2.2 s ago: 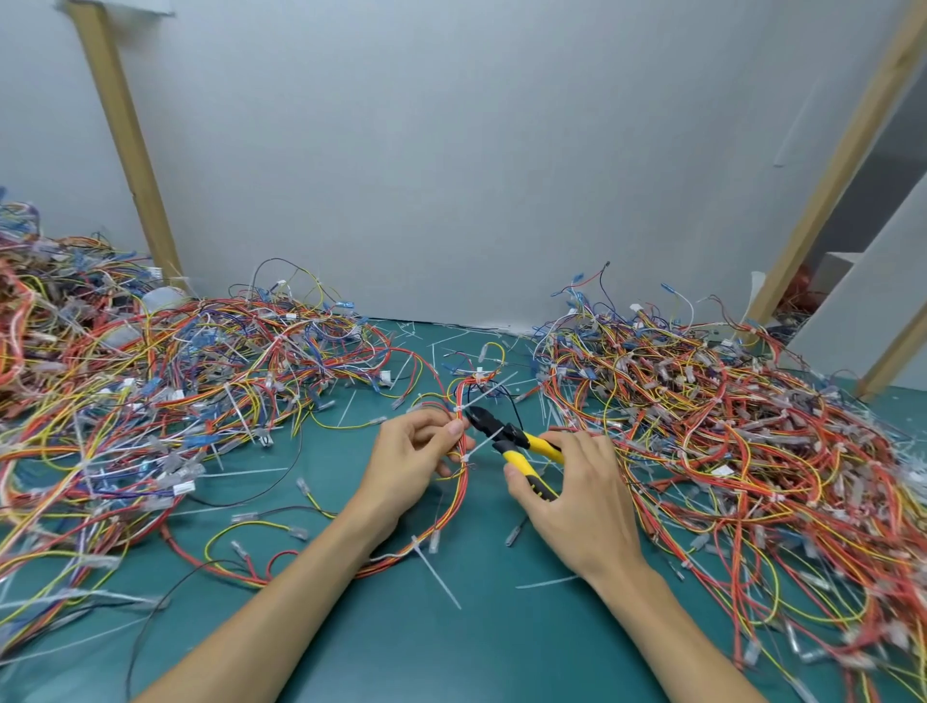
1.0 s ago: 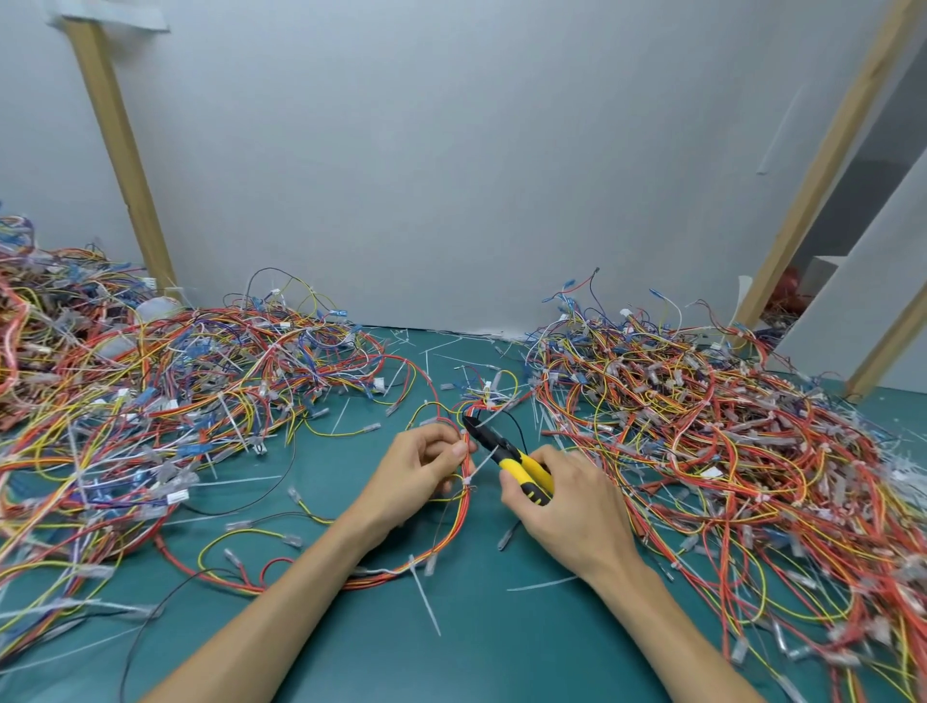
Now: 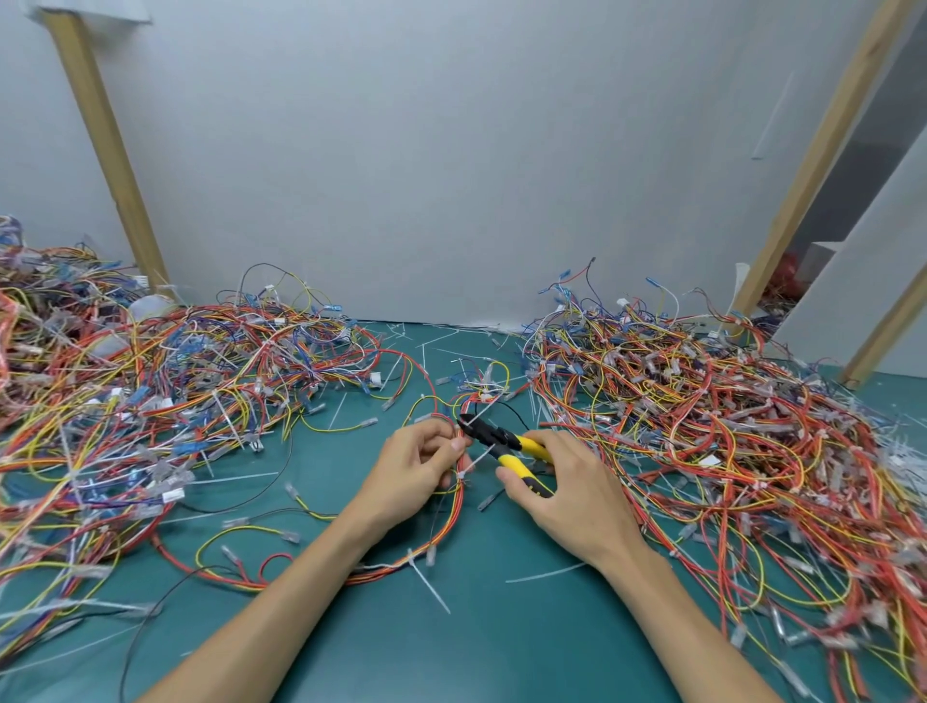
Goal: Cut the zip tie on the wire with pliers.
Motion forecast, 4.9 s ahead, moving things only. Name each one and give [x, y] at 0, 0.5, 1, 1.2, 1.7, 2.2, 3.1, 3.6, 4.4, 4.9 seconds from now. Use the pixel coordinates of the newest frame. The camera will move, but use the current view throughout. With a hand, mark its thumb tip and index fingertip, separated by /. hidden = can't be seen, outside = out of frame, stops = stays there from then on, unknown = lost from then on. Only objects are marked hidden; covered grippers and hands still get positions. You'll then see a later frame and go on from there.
yellow-handled cutting pliers: [507, 448] [509, 446] [509, 448] [507, 447] [511, 455] [511, 455] [513, 457] [520, 443] [549, 425] [571, 420]
zip-tied red and yellow wire harness: [458, 497] [459, 499] [454, 493] [452, 494] [453, 498] [460, 498] [460, 501] [456, 492] [470, 513] [468, 501]
left hand: [461, 441]/[455, 458] [459, 442]/[459, 461] [455, 434]/[463, 449] [456, 435]/[467, 446] [457, 436]/[467, 450] [459, 441]/[460, 460] [461, 441]/[459, 458] [463, 433]/[457, 446] [457, 456]/[441, 469] [464, 497]/[463, 499]
right hand: [502, 471]/[518, 445] [503, 468]/[516, 437] [505, 463]/[514, 451] [502, 465]/[516, 452] [505, 462]/[534, 478] [505, 462]/[536, 478] [506, 462]/[540, 482] [515, 450]/[543, 483] [552, 423]/[548, 469] [574, 414]/[551, 446]

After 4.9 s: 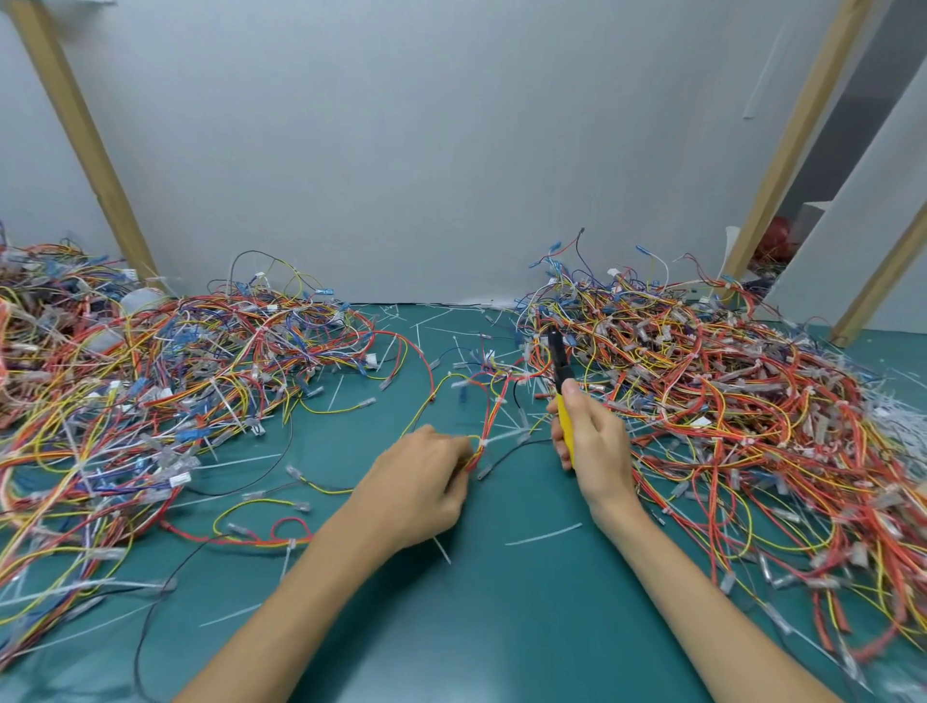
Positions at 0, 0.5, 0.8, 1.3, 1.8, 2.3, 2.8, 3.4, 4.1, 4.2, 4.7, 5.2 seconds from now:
yellow-handled cutting pliers: [563, 388] [589, 386] [583, 381] [592, 391] [579, 379] [570, 383] [579, 387] [571, 389] stops
zip-tied red and yellow wire harness: [466, 471] [469, 444] [465, 442] [462, 445] [461, 442] [463, 442] [464, 442] [444, 442] [469, 443] stops
left hand: [462, 468]/[461, 470] [481, 427]/[497, 426] [464, 410]/[497, 420] [474, 425]/[492, 417] [482, 427]/[493, 418] [480, 423]/[492, 418] [478, 426]/[494, 419] [462, 389]/[461, 424] [483, 431]/[499, 412] [480, 429]/[491, 405] [486, 423]/[500, 430] [475, 434]/[489, 408]
right hand: [566, 382]/[545, 415] [598, 377]/[550, 393] [580, 384]/[550, 379] [570, 381]/[553, 397] [543, 401]/[561, 407] [545, 425]/[548, 415] [551, 434]/[554, 420] [546, 433]/[551, 422] stops

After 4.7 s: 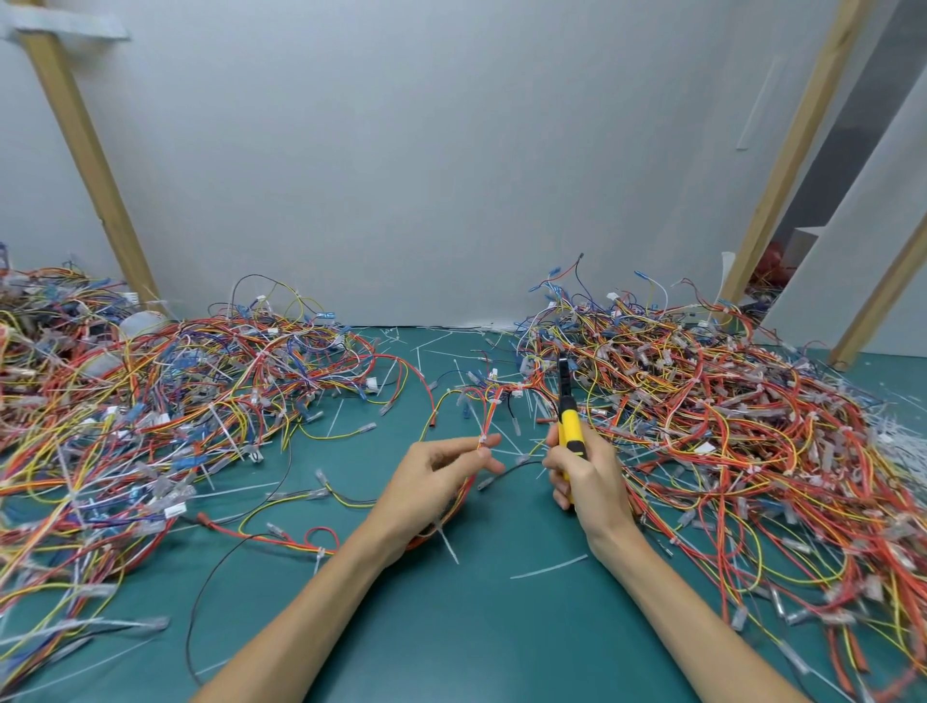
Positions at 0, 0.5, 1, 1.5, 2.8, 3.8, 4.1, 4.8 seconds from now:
yellow-handled cutting pliers: [569, 415] [568, 414] [563, 416] [555, 419] [520, 456] [515, 463] stops
zip-tied red and yellow wire harness: [474, 473] [469, 467] [468, 468] [468, 472] [448, 477] stops
left hand: [488, 450]/[503, 457] [478, 462]/[492, 435] [487, 460]/[491, 441] [487, 462]/[494, 436] [457, 470]/[462, 486] [461, 471]/[464, 489] [462, 468]/[463, 489] [460, 457]/[477, 472]
right hand: [546, 460]/[548, 449] [546, 462]/[547, 450] [542, 462]/[544, 451] [536, 461]/[539, 452] [544, 494]/[529, 439] [536, 497]/[522, 452] [536, 495]/[527, 468] [542, 494]/[541, 477]

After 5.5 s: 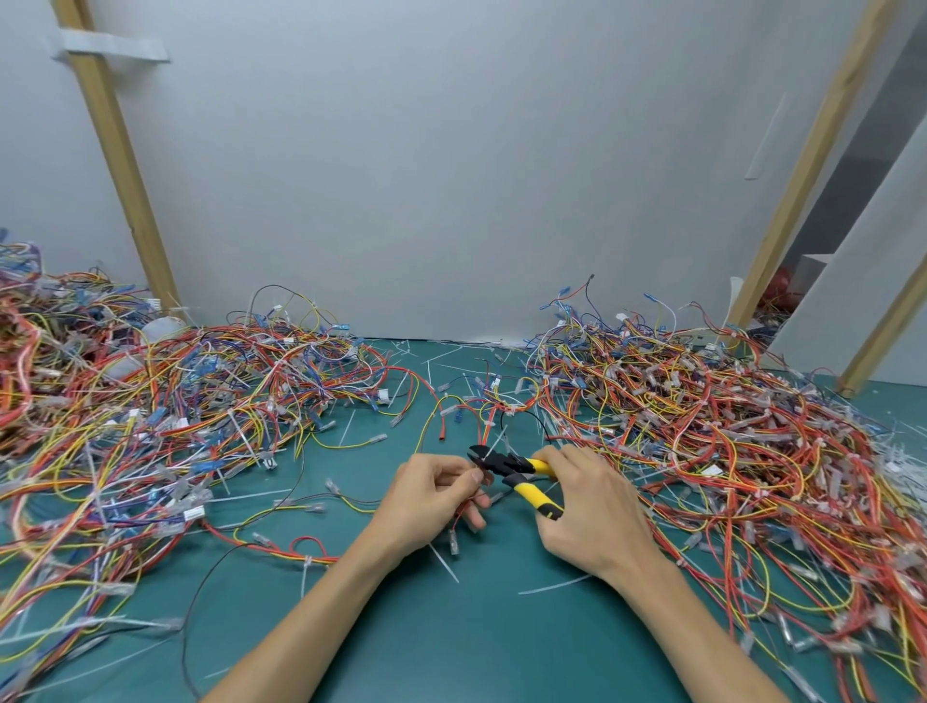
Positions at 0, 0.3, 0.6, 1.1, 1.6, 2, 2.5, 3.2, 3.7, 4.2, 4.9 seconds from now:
yellow-handled cutting pliers: [521, 475] [521, 473] [522, 476] [519, 469] [522, 473] [521, 475] [521, 476] [522, 475] [524, 464] [528, 458] [591, 437]
zip-tied red and yellow wire harness: [466, 493] [465, 492] [465, 490] [462, 488] [463, 491] [463, 492] [462, 494] [463, 493] [470, 483] [477, 482] [517, 502]
left hand: [475, 474]/[485, 491] [475, 471]/[484, 486] [473, 470]/[485, 484] [467, 462]/[483, 474] [473, 465]/[487, 478] [472, 466]/[483, 478] [471, 466]/[485, 479] [471, 466]/[485, 481] [480, 459]/[490, 469] [478, 457]/[500, 444] [507, 496]/[517, 494]
right hand: [538, 507]/[534, 468] [540, 508]/[537, 471] [544, 506]/[546, 487] [508, 480]/[534, 480] [511, 472]/[554, 501] [511, 478]/[555, 502] [512, 477]/[563, 506] [511, 476]/[560, 506] [518, 445]/[517, 496] [510, 453]/[473, 477] [568, 432]/[533, 432]

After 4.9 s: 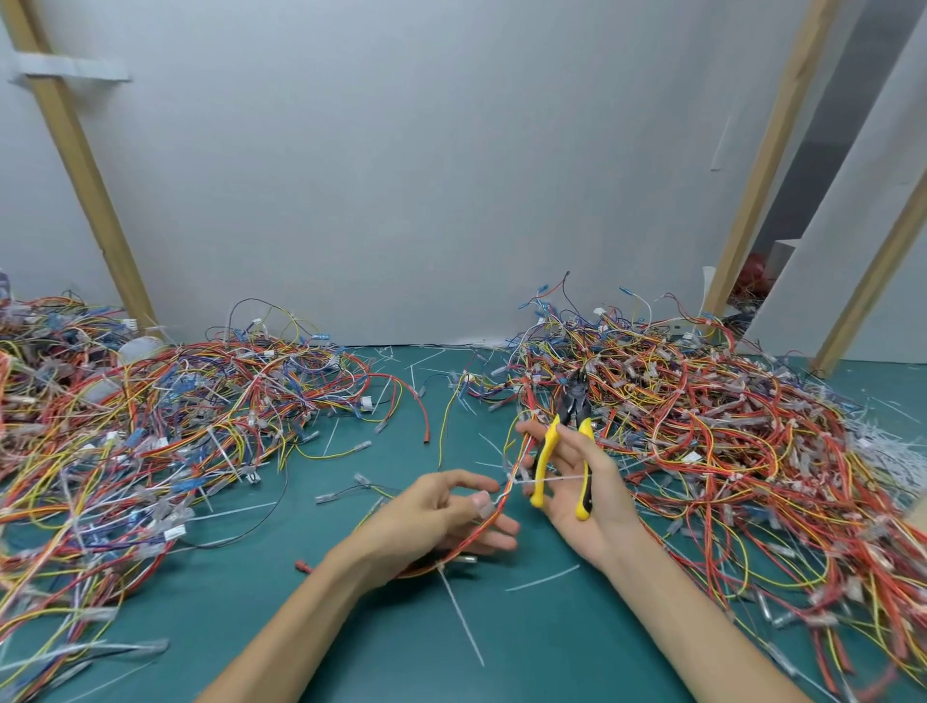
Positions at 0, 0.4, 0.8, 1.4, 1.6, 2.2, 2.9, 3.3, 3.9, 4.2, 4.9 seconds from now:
yellow-handled cutting pliers: [569, 432] [541, 440] [557, 436] [576, 429] [556, 440] [558, 438] [560, 438] [558, 437] [524, 438] [502, 461] [498, 466]
zip-tied red and yellow wire harness: [500, 500] [493, 507] [492, 501] [459, 486] [455, 480] [435, 477] [438, 477] [439, 477] [419, 470] [415, 472] [432, 495]
left hand: [489, 495]/[499, 493] [510, 510]/[497, 520] [495, 507]/[501, 503] [470, 473]/[482, 502] [469, 470]/[482, 493] [443, 453]/[458, 475] [451, 449]/[469, 465] [451, 447]/[470, 465] [425, 429]/[443, 456] [423, 432]/[437, 458] [442, 450]/[458, 476]
right hand: [546, 428]/[514, 430] [521, 440]/[485, 445] [534, 436]/[504, 435] [563, 425]/[537, 436] [562, 413]/[528, 459] [565, 416]/[529, 455] [566, 417]/[529, 457] [563, 416]/[529, 459] [510, 459]/[525, 430] [502, 489]/[513, 446] [499, 493]/[509, 456]

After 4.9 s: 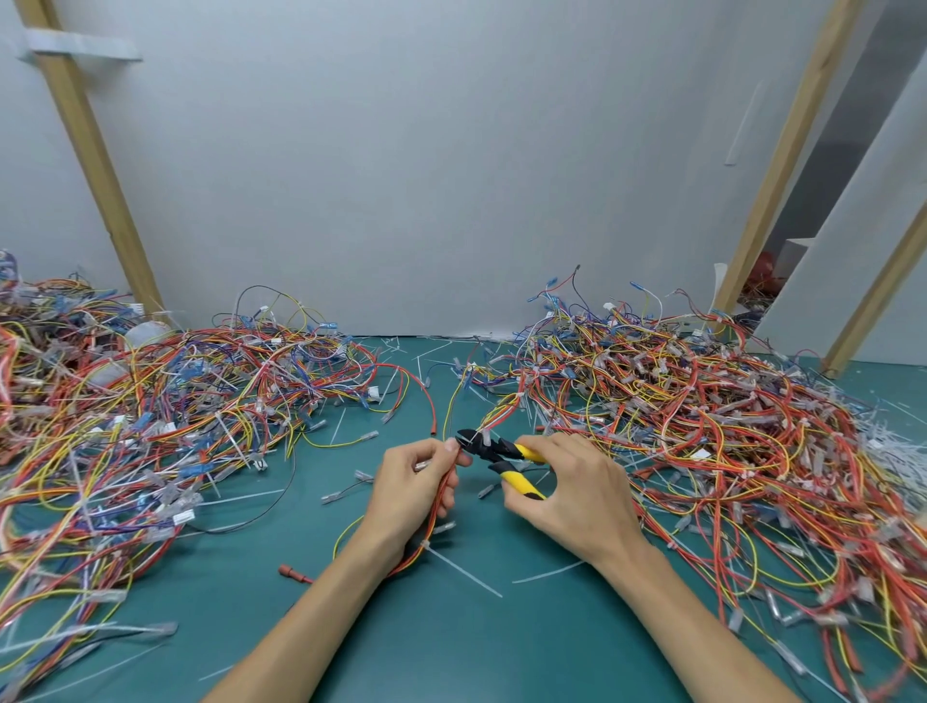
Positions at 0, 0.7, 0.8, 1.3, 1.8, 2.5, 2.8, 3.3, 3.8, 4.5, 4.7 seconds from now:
yellow-handled cutting pliers: [507, 458] [518, 456] [520, 457] [515, 462] [519, 486] [515, 490] [504, 477] stops
zip-tied red and yellow wire harness: [440, 486] [442, 474] [444, 476] [442, 479] [443, 465] [434, 460] [428, 455] stops
left hand: [452, 441]/[467, 468] [467, 449]/[462, 456] [466, 454]/[463, 465] [463, 454]/[460, 466] [469, 443]/[460, 439] [472, 454]/[452, 448] [465, 447]/[444, 444] [452, 449]/[437, 444] [454, 454]/[439, 448] stops
right hand: [508, 485]/[518, 448] [507, 462]/[529, 462] [508, 467]/[528, 464] [504, 472]/[529, 471] [507, 454]/[516, 508] [506, 452]/[504, 513] [496, 455]/[497, 496] [493, 478]/[510, 472] [490, 485]/[520, 484] [514, 493]/[537, 500] [514, 494]/[542, 499]

